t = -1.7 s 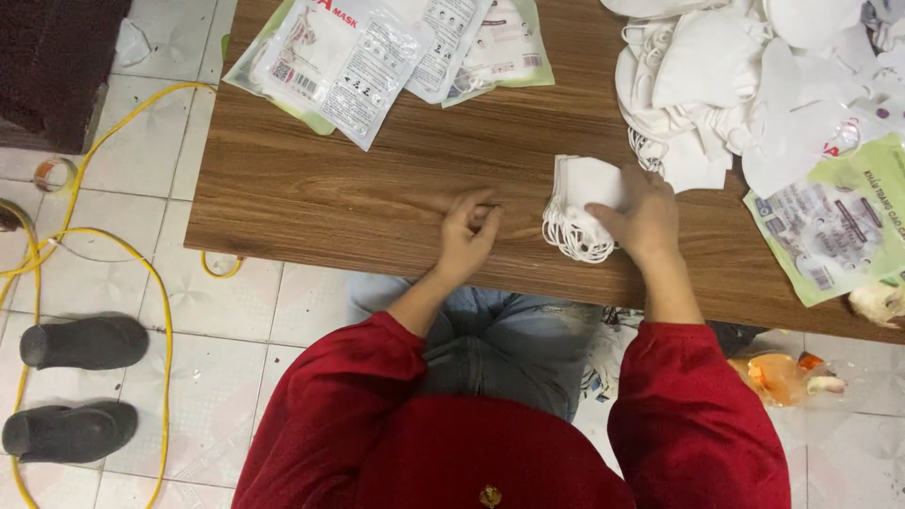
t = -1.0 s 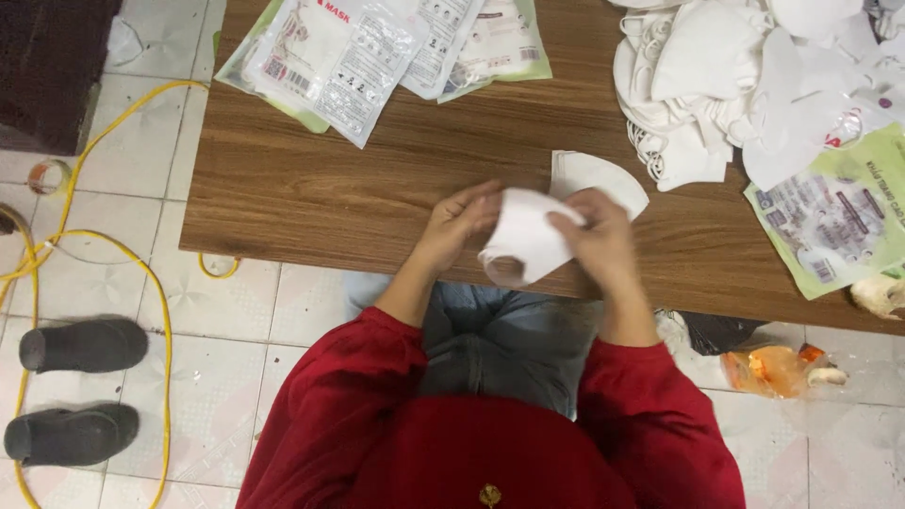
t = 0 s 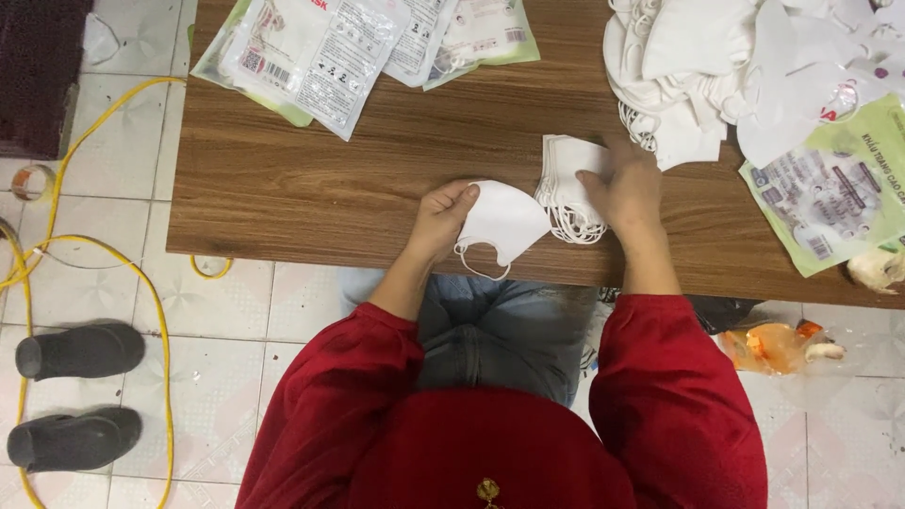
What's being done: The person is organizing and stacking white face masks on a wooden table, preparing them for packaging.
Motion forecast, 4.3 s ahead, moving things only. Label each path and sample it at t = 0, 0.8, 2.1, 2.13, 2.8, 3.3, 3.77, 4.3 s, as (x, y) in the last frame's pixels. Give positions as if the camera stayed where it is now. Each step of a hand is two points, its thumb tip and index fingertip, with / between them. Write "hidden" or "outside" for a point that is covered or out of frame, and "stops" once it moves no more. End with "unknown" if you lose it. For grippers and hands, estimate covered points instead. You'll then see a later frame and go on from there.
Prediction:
white face mask: (575, 171) (572, 175) (511, 228) (511, 229) (499, 227) (498, 222) (496, 222) hidden
white face mask: hidden hidden (588, 168) (588, 168) (588, 168) (577, 168) (589, 186) (504, 224)
right hand: (581, 180)/(603, 143) (585, 172)/(594, 156) (519, 206)/(527, 200) (517, 206)/(526, 200) (502, 205)/(512, 198) (575, 177)/(603, 144) (605, 170)/(613, 162) (513, 202)/(522, 195)

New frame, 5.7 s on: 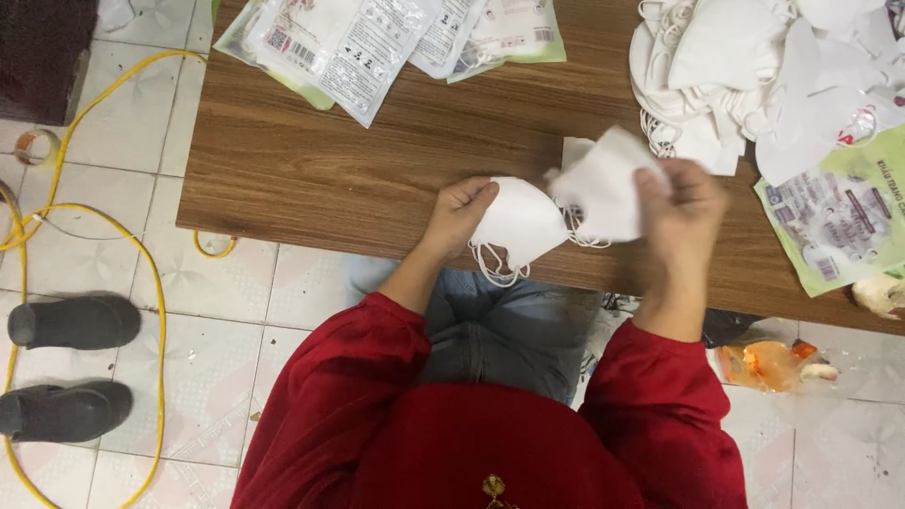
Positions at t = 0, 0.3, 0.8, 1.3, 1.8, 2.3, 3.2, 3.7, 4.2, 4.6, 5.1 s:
white face mask: (608, 184) (529, 231) (534, 227) (517, 226) (519, 223) (519, 222) hidden hidden hidden hidden hidden
white face mask: hidden (602, 174) (602, 174) (602, 174) (602, 174) (591, 176) (525, 226) stops
right hand: (640, 179)/(650, 169) (541, 211)/(547, 202) (551, 204)/(558, 196) (537, 205)/(540, 200) (604, 172)/(627, 150) (597, 183)/(620, 165) (537, 207)/(546, 197) (537, 207)/(545, 196) (600, 183)/(620, 165) (602, 183)/(609, 171) (607, 184)/(618, 166)

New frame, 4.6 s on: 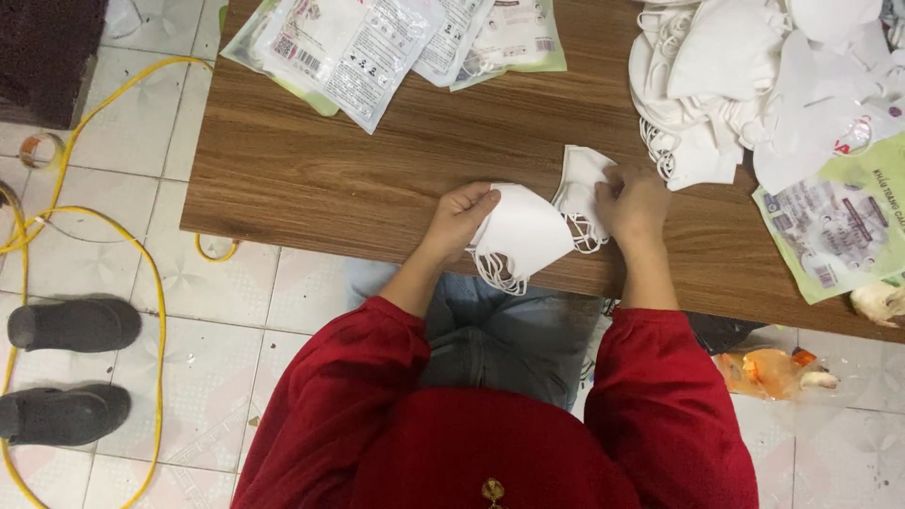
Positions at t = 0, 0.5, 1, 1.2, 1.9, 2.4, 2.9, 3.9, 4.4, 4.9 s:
white face mask: (588, 184) (587, 185) (593, 196) (593, 198) (529, 235) (521, 233) (526, 233) hidden hidden hidden
white face mask: hidden hidden hidden hidden (605, 189) (605, 189) (589, 196) (525, 234) (515, 235) (526, 241)
right hand: (600, 190)/(606, 178) (605, 191)/(616, 173) (609, 196)/(626, 159) (619, 192)/(629, 157) (545, 208)/(552, 207) (537, 210)/(542, 207) (591, 208)/(618, 180) (529, 216)/(537, 213) (533, 212)/(539, 204) (603, 505)/outside

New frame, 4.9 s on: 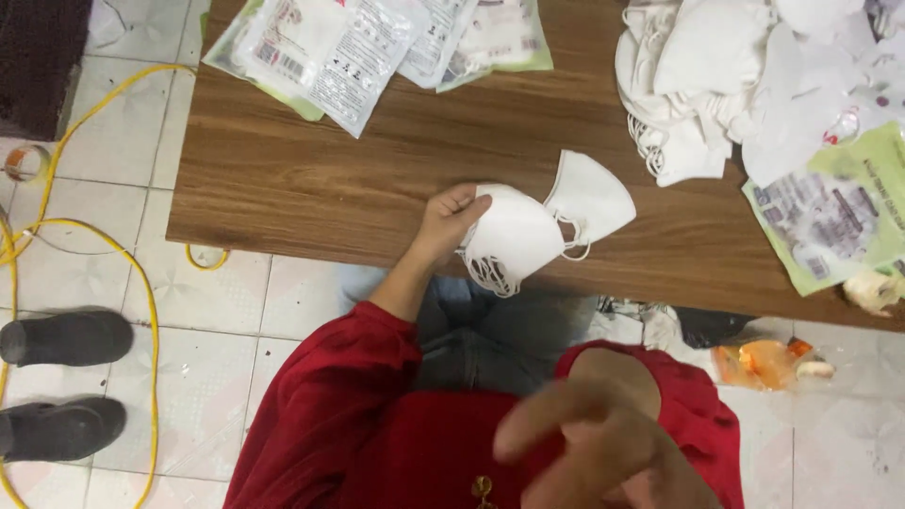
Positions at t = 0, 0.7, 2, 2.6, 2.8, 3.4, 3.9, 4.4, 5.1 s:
white face mask: (591, 197) (580, 188) (518, 230) (519, 224) (519, 223) (517, 221) hidden hidden hidden
white face mask: hidden hidden (580, 182) (580, 182) (583, 188) (606, 186) (522, 227) stops
white face mask: hidden hidden hidden hidden hidden hidden (706, 52) (717, 37) (578, 185)
left hand: (483, 199)/(490, 187) (488, 193)/(488, 186) (483, 190)/(487, 184) (489, 195)/(489, 180) (486, 193)/(480, 161) (492, 208)/(498, 193) stops
right hand: (582, 492)/outside (584, 187)/(609, 158) (529, 211)/(535, 207) (575, 172)/(585, 163) (585, 184)/(613, 158) (606, 177)/(621, 167) (518, 218)/(528, 206) (658, 82)/(667, 62) (564, 182)/(561, 149)

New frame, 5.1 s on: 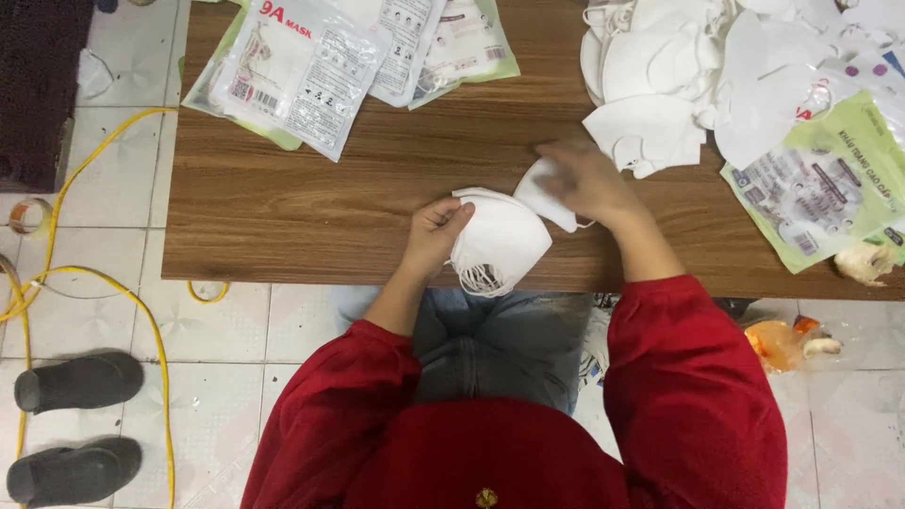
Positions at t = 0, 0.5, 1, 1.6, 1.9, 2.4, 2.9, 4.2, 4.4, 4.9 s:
stack of white face masks: (499, 238) (497, 230) (500, 233) (521, 223) (526, 232) (531, 193) (529, 191) (541, 182) (539, 164) (523, 191)
white face mask: (502, 236) (490, 240) (489, 254) (539, 236) (545, 249) hidden hidden hidden hidden hidden
white face mask: (549, 191) (564, 212) (593, 206) (650, 173) (625, 184) (557, 200) (539, 183) hidden hidden hidden
white face mask: (643, 131) (643, 131) (643, 131) (643, 131) (643, 131) (643, 131) (643, 131) (634, 168) (612, 185) (530, 181)
left hand: (469, 204)/(471, 204) (474, 200)/(475, 198) (476, 202)/(477, 203) (492, 200)/(490, 200) (500, 205)/(497, 199) (499, 155)/(501, 155) (500, 152)/(504, 154) (525, 120)/(526, 131) (533, 116)/(538, 127) (512, 143)/(521, 146)
right hand: (540, 188)/(535, 156) (556, 200)/(570, 183) (603, 185)/(618, 175) (647, 136)/(644, 122) (611, 139)/(604, 123) (552, 171)/(553, 169) (533, 165)/(536, 161) (643, 160)/(655, 148) (612, 170)/(619, 170) (526, 166)/(539, 165)

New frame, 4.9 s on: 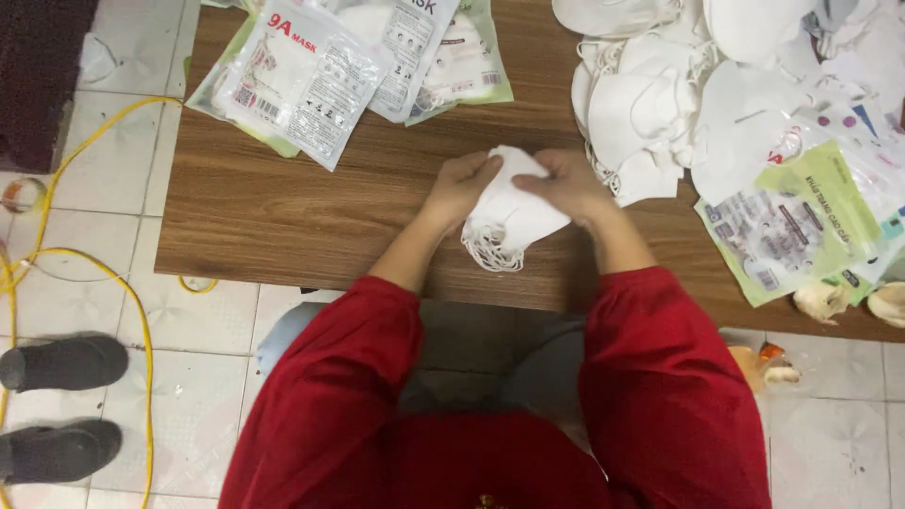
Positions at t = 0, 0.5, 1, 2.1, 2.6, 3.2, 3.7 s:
stack of white face masks: (511, 205) (491, 183) (499, 183) (500, 172) stops
white face mask: (518, 197) (488, 161) (498, 163) hidden hidden hidden hidden
white face mask: (631, 113) (631, 113) (632, 76) (505, 133) (507, 138) hidden hidden
white face mask: hidden hidden hidden (634, 82) (618, 118) (512, 145) (498, 147)
left hand: (501, 160)/(509, 162) (446, 140)/(455, 142) (463, 143)/(471, 137) (463, 130)/(470, 127) (461, 138)/(469, 130) stops
right hand: (514, 182)/(526, 181) (588, 113)/(586, 108) (595, 104)/(591, 86) (570, 120)/(572, 111) (629, 96)/(633, 68) (536, 134)/(550, 135) (556, 127)/(559, 119)

